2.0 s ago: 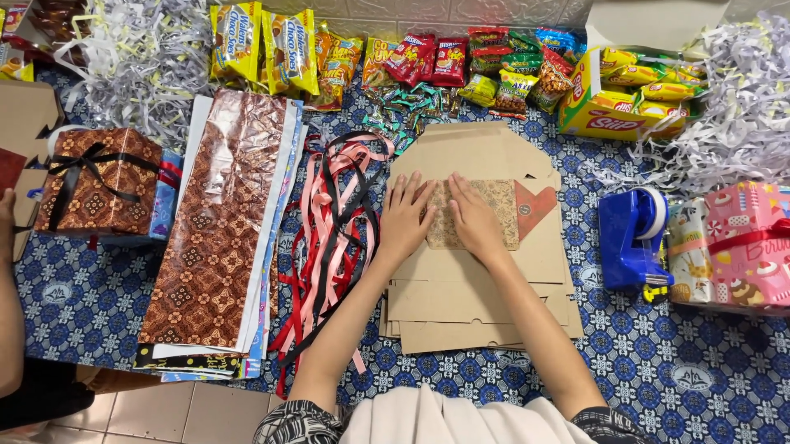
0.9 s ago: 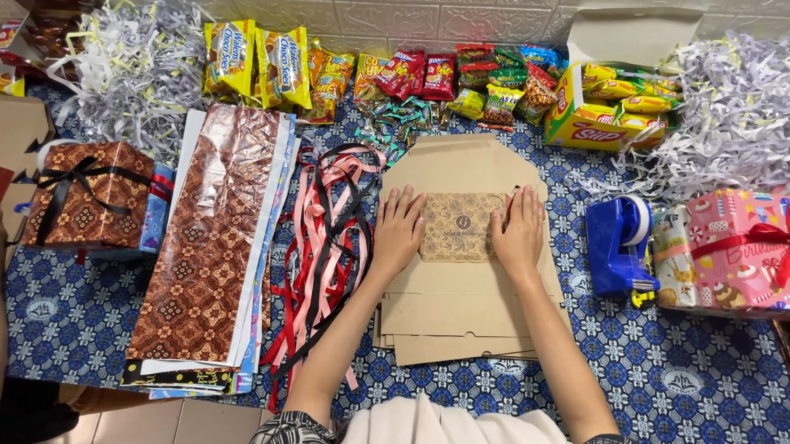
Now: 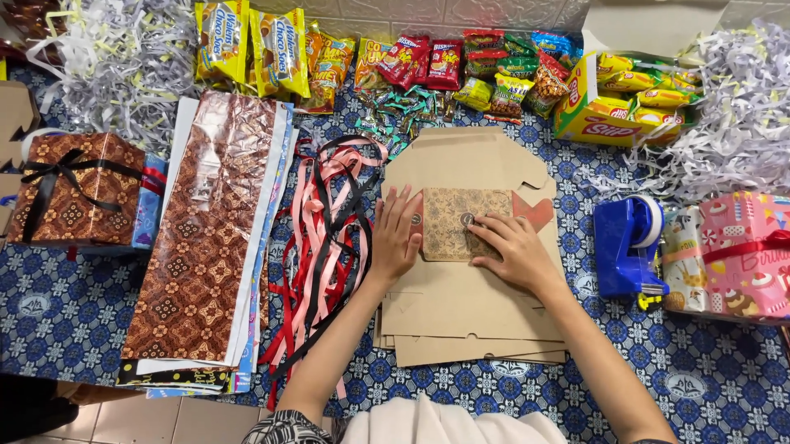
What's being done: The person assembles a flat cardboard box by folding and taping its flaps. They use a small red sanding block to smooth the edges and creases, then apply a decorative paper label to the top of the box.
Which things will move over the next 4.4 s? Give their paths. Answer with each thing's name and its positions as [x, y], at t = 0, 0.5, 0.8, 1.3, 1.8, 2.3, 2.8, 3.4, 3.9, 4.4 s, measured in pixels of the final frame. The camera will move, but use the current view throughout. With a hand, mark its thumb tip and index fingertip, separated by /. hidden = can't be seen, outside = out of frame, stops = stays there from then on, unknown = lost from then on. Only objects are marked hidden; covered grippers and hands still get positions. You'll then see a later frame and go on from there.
left hand: [421, 235]/[420, 197] [419, 242]/[418, 200] [427, 230]/[416, 201] [439, 242]/[444, 213] [468, 214]/[469, 186] [468, 215]/[469, 186] [472, 216]/[496, 183] [487, 196]/[494, 176] [494, 210]/[493, 179] [494, 206]/[495, 177]
right hand: [468, 263]/[467, 231] [480, 251]/[458, 220] [507, 157]/[514, 124] [490, 144]/[506, 116] [504, 144]/[511, 116] [552, 137]/[549, 142] [511, 176]/[506, 180] [531, 173]/[527, 187] [540, 215]/[547, 228] [541, 220]/[529, 225]

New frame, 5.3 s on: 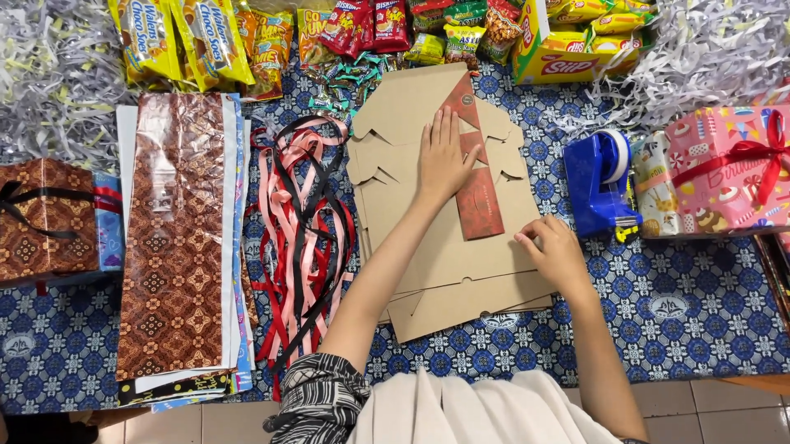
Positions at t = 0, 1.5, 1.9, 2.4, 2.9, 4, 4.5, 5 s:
left hand: [482, 149]/[455, 116] [485, 121]/[470, 94] [494, 110]/[474, 79] [488, 104]/[468, 76] [441, 86]/[435, 61] [405, 89]/[413, 70] [375, 103]/[368, 102] [389, 123]/[380, 129]
right hand: [516, 237]/[523, 238] [452, 213]/[471, 185] [449, 207]/[471, 172] [447, 187]/[475, 154] [468, 178]/[489, 151] [447, 110]/[440, 84] [438, 110]/[432, 93] [414, 131]/[403, 123]

